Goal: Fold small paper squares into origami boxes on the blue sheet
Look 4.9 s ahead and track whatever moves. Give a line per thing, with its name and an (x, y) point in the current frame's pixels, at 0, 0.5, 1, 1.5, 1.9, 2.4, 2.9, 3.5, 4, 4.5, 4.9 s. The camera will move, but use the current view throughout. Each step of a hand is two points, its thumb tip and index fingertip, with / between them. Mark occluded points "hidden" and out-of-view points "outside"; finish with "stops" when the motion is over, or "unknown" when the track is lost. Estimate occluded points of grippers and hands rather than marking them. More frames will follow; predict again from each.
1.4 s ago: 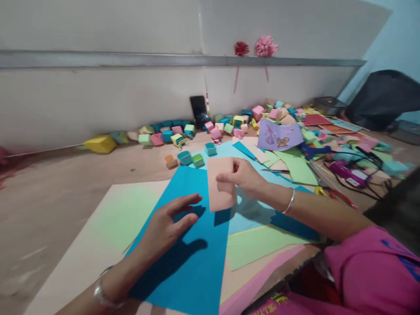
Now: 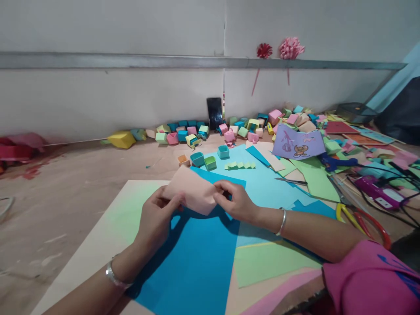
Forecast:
small peach paper piece: (192, 190) (204, 194) (200, 193) (195, 198) (201, 199) (201, 204) (217, 203) (219, 208) stops
left hand: (185, 194)/(181, 196) (192, 199)/(186, 199) (191, 199)/(184, 199) (189, 196)/(180, 199) (189, 201)/(188, 199) (185, 194)/(185, 198) (194, 217)/(200, 222) (204, 222)/(205, 227) (209, 220)/(205, 226) (208, 219)/(203, 217) (207, 218)/(202, 222)
right hand: (216, 196)/(211, 195) (223, 180)/(222, 174) (225, 179)/(220, 172) (220, 194)/(210, 187) (222, 185)/(219, 177) (220, 187)/(217, 181) (243, 208)/(239, 213) (243, 213)/(247, 220) (243, 214)/(246, 221) (245, 214)/(249, 218) (241, 218)/(245, 227)

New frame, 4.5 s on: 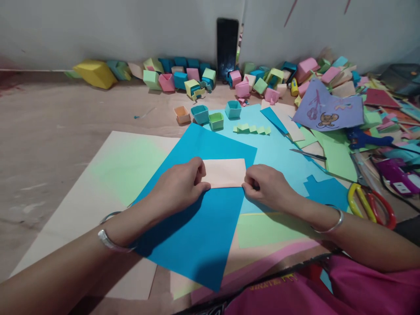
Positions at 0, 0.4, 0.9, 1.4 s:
left hand: (208, 184)/(203, 181) (207, 183)/(201, 186) (220, 196)/(232, 188) (229, 220)/(227, 188)
right hand: (249, 183)/(253, 187) (246, 186)/(248, 195) (244, 188)/(248, 195) (242, 188)/(246, 193)

